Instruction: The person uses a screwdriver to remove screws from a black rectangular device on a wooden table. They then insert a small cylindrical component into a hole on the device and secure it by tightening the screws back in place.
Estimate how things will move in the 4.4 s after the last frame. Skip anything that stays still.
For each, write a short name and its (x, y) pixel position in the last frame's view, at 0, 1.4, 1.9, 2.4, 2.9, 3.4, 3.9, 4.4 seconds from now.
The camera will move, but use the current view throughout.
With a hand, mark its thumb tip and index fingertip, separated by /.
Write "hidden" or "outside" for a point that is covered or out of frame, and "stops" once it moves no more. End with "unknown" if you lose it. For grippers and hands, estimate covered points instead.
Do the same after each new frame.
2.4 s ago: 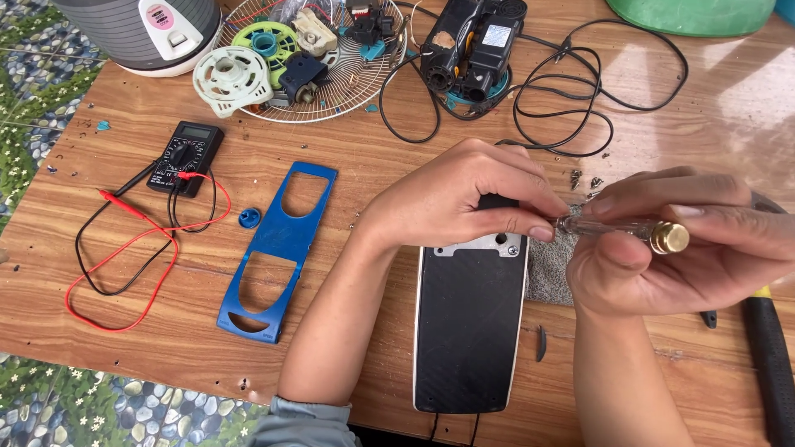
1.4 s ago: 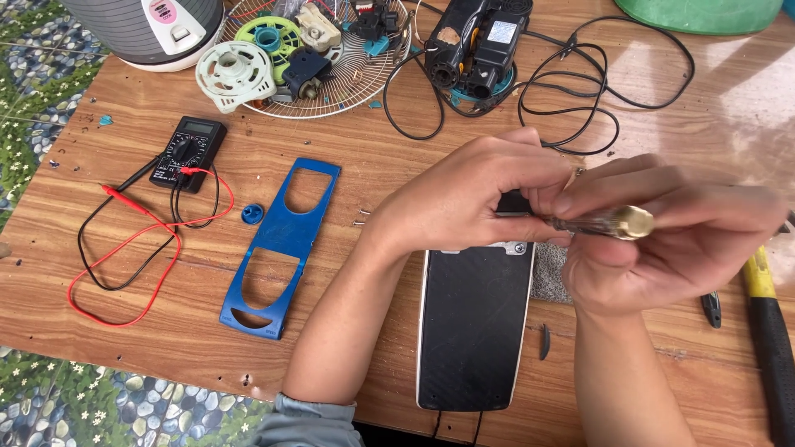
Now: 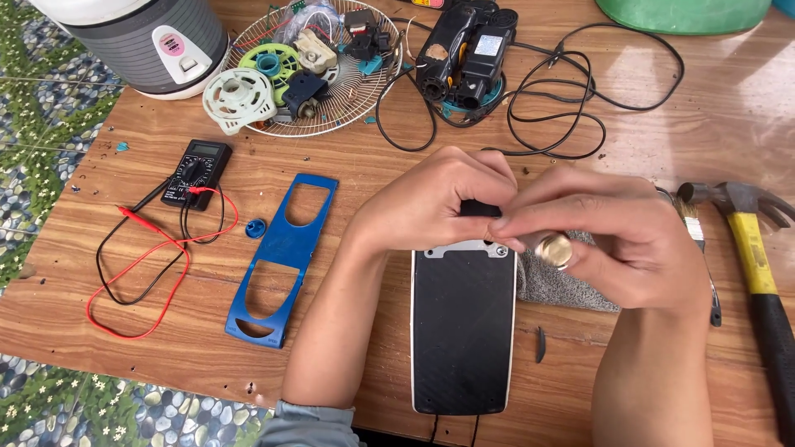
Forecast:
clear-handled screwdriver with brass cap: (544, 247) (563, 218) (567, 224) (571, 231) (553, 240) (533, 243) (547, 217) (537, 241)
left hand: (527, 236)/(528, 240) (514, 234)/(526, 229) (509, 228)/(519, 235) (516, 234)/(518, 227) (512, 238)/(521, 242) (531, 239)/(488, 228) (507, 230)/(501, 234) (506, 244)/(511, 241)
right hand: (559, 252)/(502, 234) (568, 231)/(547, 201) (542, 245)/(576, 200) (555, 266)/(553, 184) (570, 244)/(516, 234) (539, 247)/(512, 223) (549, 258)/(528, 184) (548, 237)/(508, 230)

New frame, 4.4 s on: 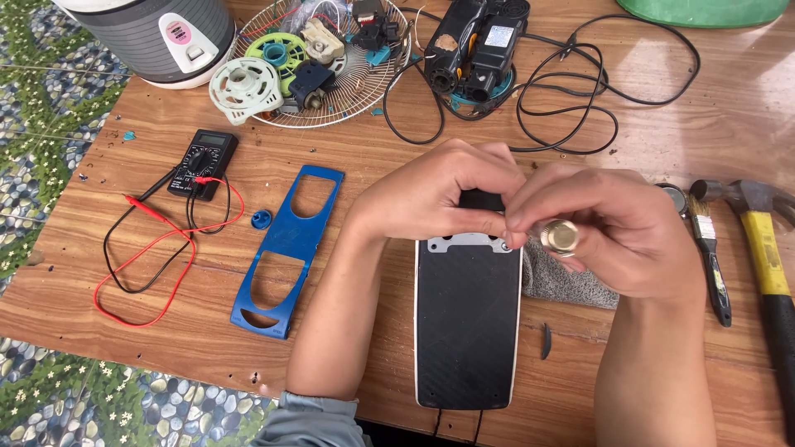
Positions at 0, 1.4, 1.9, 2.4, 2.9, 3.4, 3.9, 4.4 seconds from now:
clear-handled screwdriver with brass cap: (550, 235) (539, 215) (549, 199) (534, 204) (550, 187) (561, 211) (564, 239) (588, 225)
left hand: (517, 238)/(522, 234) (535, 234)/(496, 215) (531, 231)/(502, 218) (536, 243)/(499, 219) (536, 234)/(498, 215) (525, 234)/(514, 231) (544, 231)/(503, 222) (532, 230)/(530, 233)
right hand: (562, 230)/(520, 223) (514, 235)/(514, 208) (525, 230)/(531, 184) (534, 231)/(513, 213) (563, 232)/(560, 159) (577, 213)/(526, 204) (545, 250)/(547, 223) (598, 270)/(585, 193)

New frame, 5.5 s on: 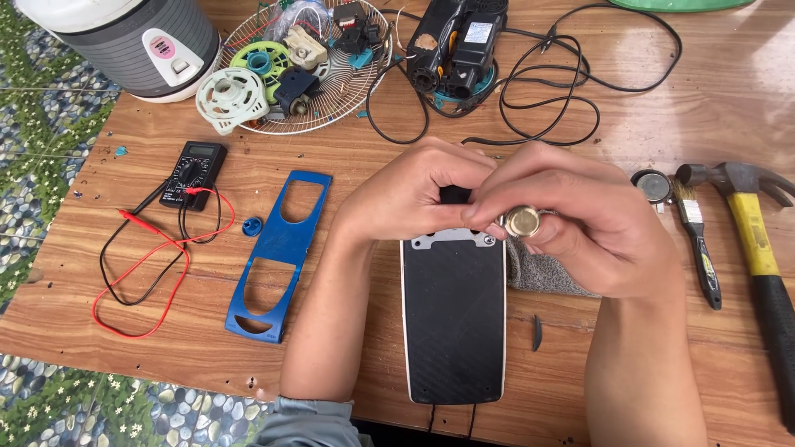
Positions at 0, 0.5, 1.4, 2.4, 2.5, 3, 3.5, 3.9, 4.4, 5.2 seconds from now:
clear-handled screwdriver with brass cap: (515, 221) (521, 205) (694, 142) (664, 166) (675, 163) (681, 156) (700, 164) (714, 176) (727, 172) (702, 117)
left hand: (504, 226)/(501, 230) (501, 225)/(498, 230) (506, 228)/(491, 200) (467, 204)/(459, 213) (482, 210)/(479, 219) (470, 204)/(465, 217) (465, 198)/(464, 209) (477, 199)/(482, 207) (468, 202)/(467, 218) (481, 201)/(483, 214)
right hand: (538, 230)/(477, 215) (541, 211)/(500, 190) (719, 137)/(734, 107) (676, 172)/(685, 122) (687, 170)/(704, 124) (696, 164)/(718, 119) (718, 176)/(735, 132) (733, 195)/(749, 144) (748, 190)/(769, 145) (724, 135)/(704, 103)

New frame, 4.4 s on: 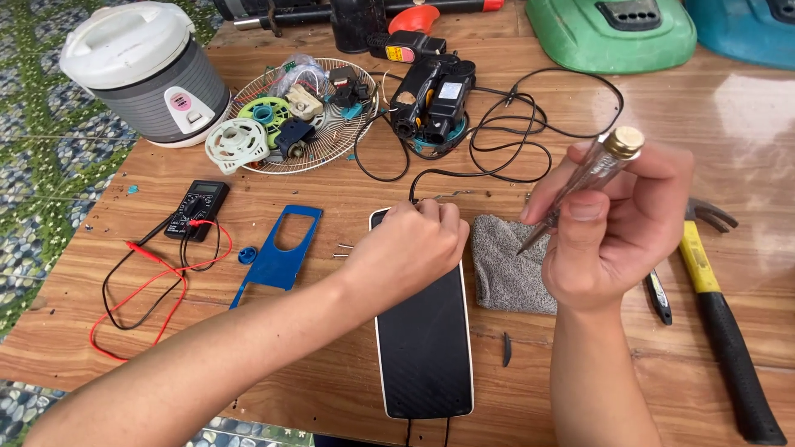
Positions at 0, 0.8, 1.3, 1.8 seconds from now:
clear-handled screwdriver with brass cap: (581, 186) (558, 149) (576, 149) (650, 288)
left hand: (432, 227)/(432, 241) (440, 224)/(442, 235) (438, 232)/(440, 244) (458, 224)/(468, 231)
right hand: (586, 196)/(611, 169) (565, 159)/(563, 141) (585, 149)/(585, 125) (622, 265)/(632, 286)

